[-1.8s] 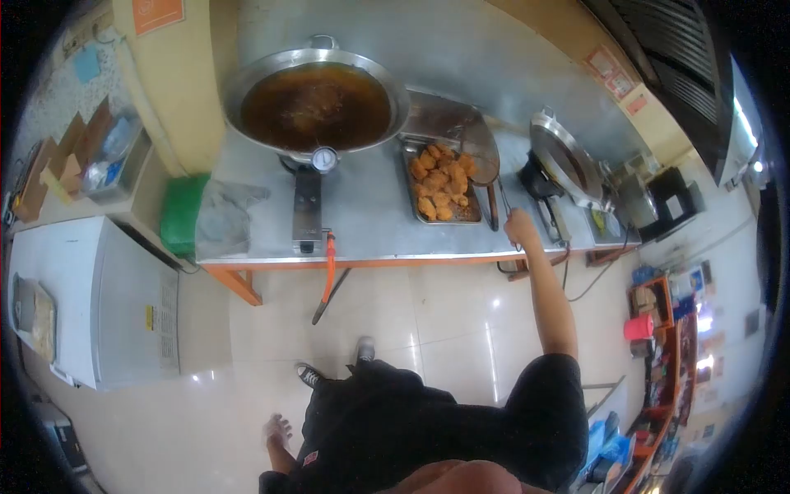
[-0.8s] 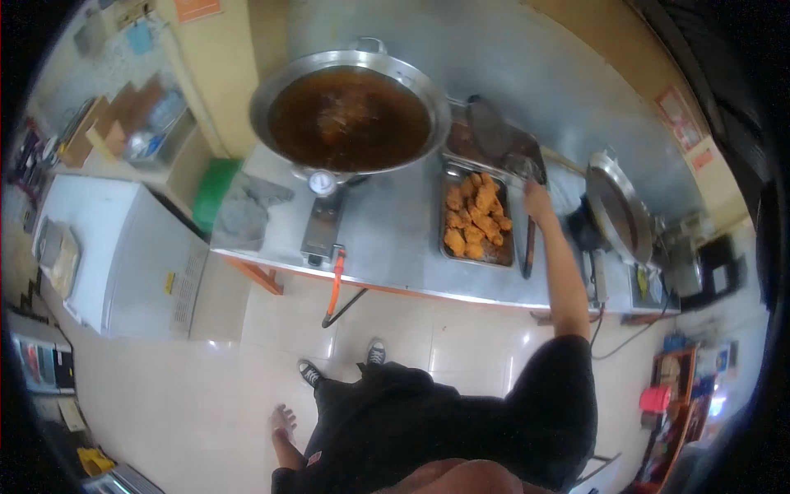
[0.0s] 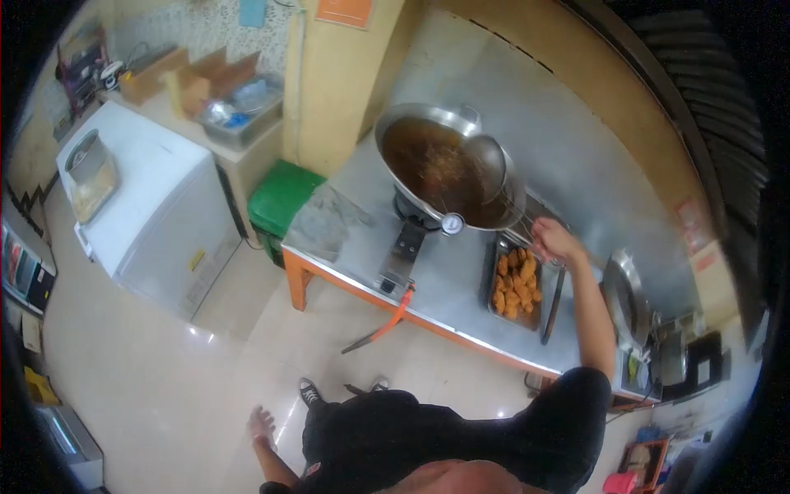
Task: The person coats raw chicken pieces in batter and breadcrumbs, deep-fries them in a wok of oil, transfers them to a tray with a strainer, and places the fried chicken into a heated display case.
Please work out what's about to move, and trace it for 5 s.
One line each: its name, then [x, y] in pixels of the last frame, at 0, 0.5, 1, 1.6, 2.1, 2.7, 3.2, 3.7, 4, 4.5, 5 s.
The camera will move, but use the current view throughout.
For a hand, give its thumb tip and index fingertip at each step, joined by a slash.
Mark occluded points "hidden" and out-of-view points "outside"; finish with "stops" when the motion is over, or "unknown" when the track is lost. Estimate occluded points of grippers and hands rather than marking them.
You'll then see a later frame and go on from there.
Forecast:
long-handled fine mesh strainer: [483, 167] [427, 167] [466, 150] [457, 141] [417, 157] [396, 155] [445, 125] [452, 124] [464, 108] [475, 82] [464, 126]
fried chicken drumstick: hidden [381, 150] [381, 150] [381, 150] [379, 151] [375, 127] [424, 97] [440, 103] [452, 84] [471, 66] [446, 102]
fried chicken piece: hidden [427, 164] [445, 156] [437, 146] [418, 156] [412, 154] [456, 128] [468, 129] [481, 111] [496, 92] [471, 129]
left hand: [258, 407]/[262, 407] [250, 430]/[258, 432] [239, 414]/[246, 415] [240, 433]/[245, 434] [244, 439]/[249, 440] [236, 427]/[242, 427] [243, 443]/[249, 443] [239, 426]/[242, 424] [242, 438]/[245, 438] [238, 434]/[243, 432] [244, 432]/[251, 433]
right hand: [536, 224]/[536, 234] [499, 210]/[499, 214] [512, 203]/[511, 205] [505, 195]/[502, 197] [478, 203]/[477, 206] [459, 196]/[462, 197] [487, 187]/[489, 196] [515, 180]/[508, 173] [515, 172]/[512, 169] [524, 175]/[518, 168] [511, 183]/[512, 179]

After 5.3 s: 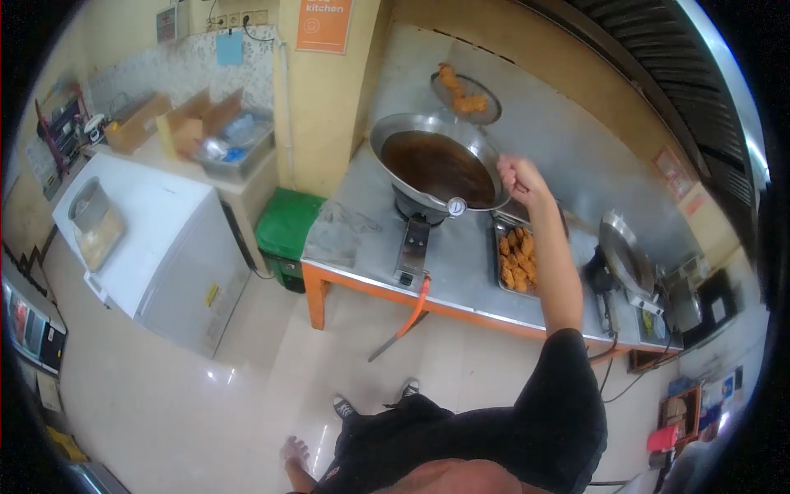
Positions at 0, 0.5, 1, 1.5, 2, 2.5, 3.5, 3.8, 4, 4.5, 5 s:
long-handled fine mesh strainer: [467, 98] [553, 121] [550, 198] [561, 197] [565, 139] [487, 158] [410, 144] [438, 134] [463, 138] [488, 96] [488, 90]
fried chicken drumstick: [448, 78] [515, 89] [524, 203] [517, 201] stops
fried chicken piece: [469, 104] [540, 120] [543, 201] [532, 215] stops
left hand: [292, 438]/[297, 437] [322, 429]/[325, 429] [370, 426]/[370, 427] [373, 419]/[370, 421] [357, 437]/[359, 438] [333, 445]/[339, 444] [297, 452]/[302, 453] [296, 455]/[301, 456] [287, 446]/[292, 447] [287, 442]/[293, 443] [300, 452]/[309, 446]
right hand: [504, 161]/[505, 159] [576, 181]/[578, 186] [566, 232]/[565, 236] [574, 240]/[574, 239] [597, 209]/[593, 212] [534, 199]/[530, 203] [464, 179]/[460, 179] [477, 179]/[474, 179] [495, 186]/[490, 182] [521, 166]/[515, 162] [513, 168]/[505, 168]

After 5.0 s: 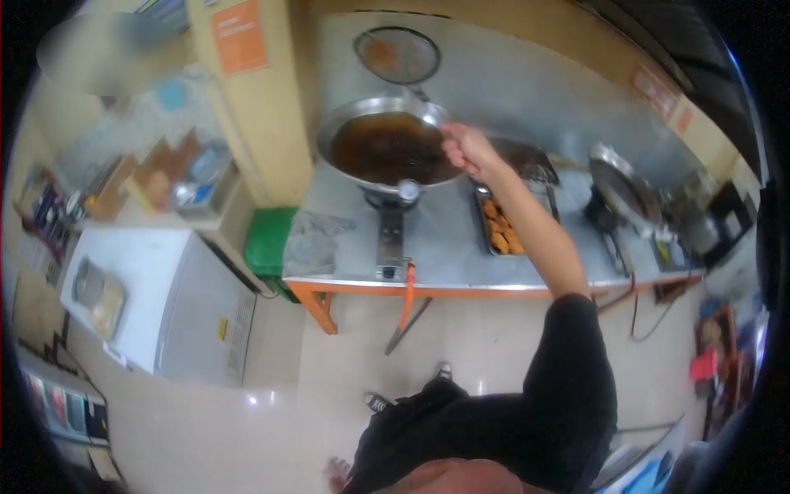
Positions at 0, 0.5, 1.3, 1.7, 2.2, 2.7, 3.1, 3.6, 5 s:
long-handled fine mesh strainer: [397, 56] [506, 96] [537, 185] [549, 178] [522, 103] [429, 123] [389, 158] [369, 136] [420, 63]
left hand: [328, 462]/[336, 454] [344, 425]/[344, 424] [382, 410]/[382, 410] [367, 394]/[368, 394] [378, 441]/[379, 439] [385, 443]/[388, 442] [385, 460]/[390, 458] [361, 454]/[366, 452] [372, 465]/[375, 462]
right hand: [452, 132]/[444, 134] [532, 153]/[525, 150] [583, 263]/[581, 255] [575, 262]/[570, 257] [572, 191]/[564, 186] [503, 155]/[503, 163] [473, 170]/[469, 178] [434, 157]/[429, 159] [486, 130]/[473, 130]

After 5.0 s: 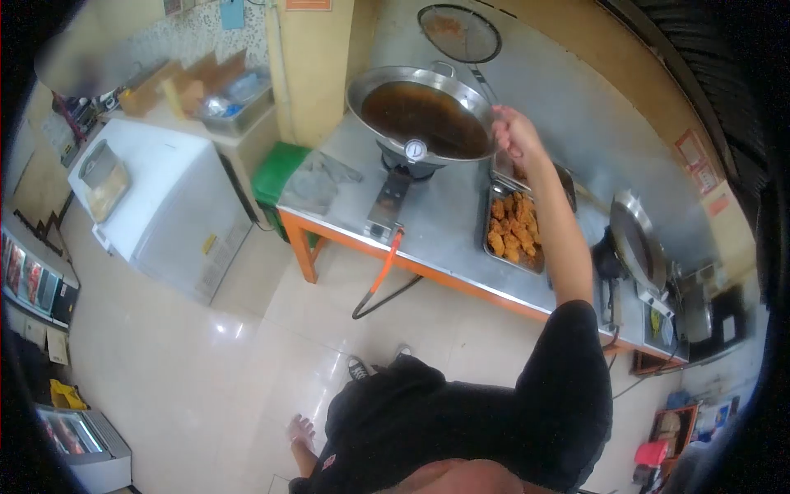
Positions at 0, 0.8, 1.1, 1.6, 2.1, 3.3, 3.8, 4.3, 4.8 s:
long-handled fine mesh strainer: [459, 33] [564, 126] [537, 150] [564, 144] [558, 187] [550, 190] stops
fried chicken drumstick: [520, 165] [520, 165] [520, 165] [520, 165] [520, 165] [521, 162] [534, 160] [527, 168] [501, 195]
left hand: [296, 415]/[301, 414] [307, 384]/[308, 385] [340, 392]/[341, 395] [395, 359]/[391, 362] [382, 380]/[381, 385] [433, 375]/[430, 381] [432, 371]/[427, 378] [433, 376]/[427, 383] [432, 389]/[430, 394]
right hand: [506, 114]/[495, 110] [576, 183]/[572, 187] [565, 200]/[564, 198] [593, 213]/[592, 206] [572, 253]/[578, 241] [525, 161]/[527, 161] [542, 151]/[543, 152] [541, 156]/[539, 156] [537, 171]/[538, 170]

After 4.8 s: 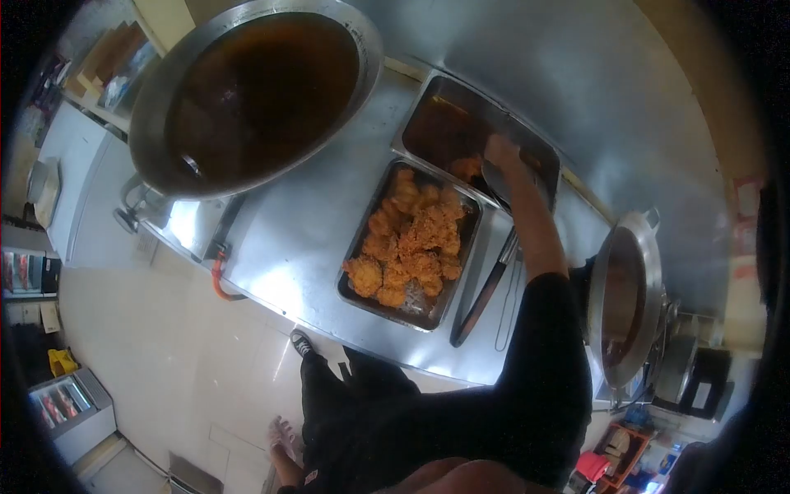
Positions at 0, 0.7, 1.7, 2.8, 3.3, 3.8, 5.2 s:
steel tray of fried chicken: [410, 245] [410, 245] [410, 245] [410, 245] [410, 245] [410, 245] [398, 277]
left hand: [277, 417]/[281, 417] [280, 415]/[286, 417] [279, 413]/[284, 414] [252, 413]/[256, 410] [226, 401]/[229, 396] [242, 421]/[245, 418] [249, 356]/[256, 346]
right hand: [489, 151]/[493, 148] [470, 150]/[472, 146] [473, 163]/[470, 153] [451, 404]/[443, 395] [397, 325]/[384, 323] [401, 256]/[412, 246] [395, 366]/[390, 358]

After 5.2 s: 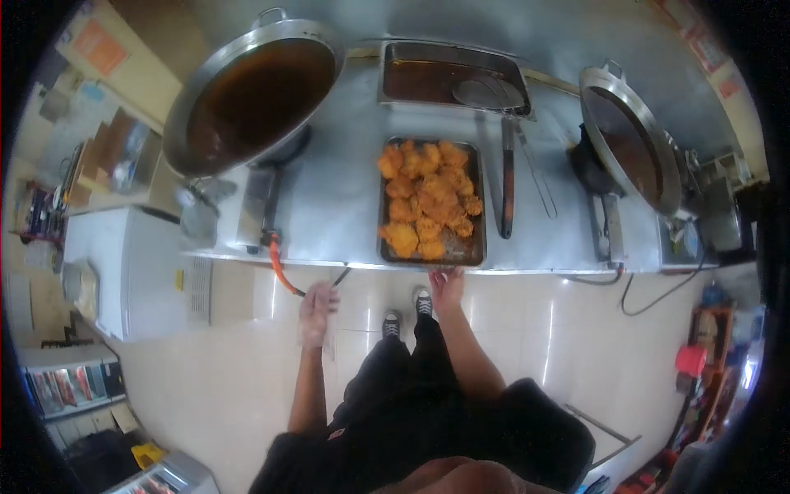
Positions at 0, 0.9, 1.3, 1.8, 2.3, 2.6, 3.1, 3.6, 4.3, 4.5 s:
steel tray of fried chicken: [431, 201] [434, 229] [429, 231] [440, 263] [481, 288] [474, 292] [481, 294] [484, 294] [477, 299] [476, 297]
left hand: [323, 289]/[327, 283] [403, 163]/[401, 156] [396, 170]/[397, 163] [405, 199]/[400, 196] [467, 240]/[454, 229] [452, 230]/[447, 229] [497, 212]/[485, 208] [517, 214]/[513, 212] [512, 223]/[509, 224] [506, 225]/[504, 226]
right hand: [460, 267]/[452, 263] [468, 296]/[455, 290] [467, 292]/[461, 286] [507, 325]/[498, 317] [562, 354]/[554, 345] [536, 357]/[532, 347] [511, 372]/[508, 362] [492, 375]/[491, 365] [464, 368]/[464, 361] [465, 367]/[465, 360]

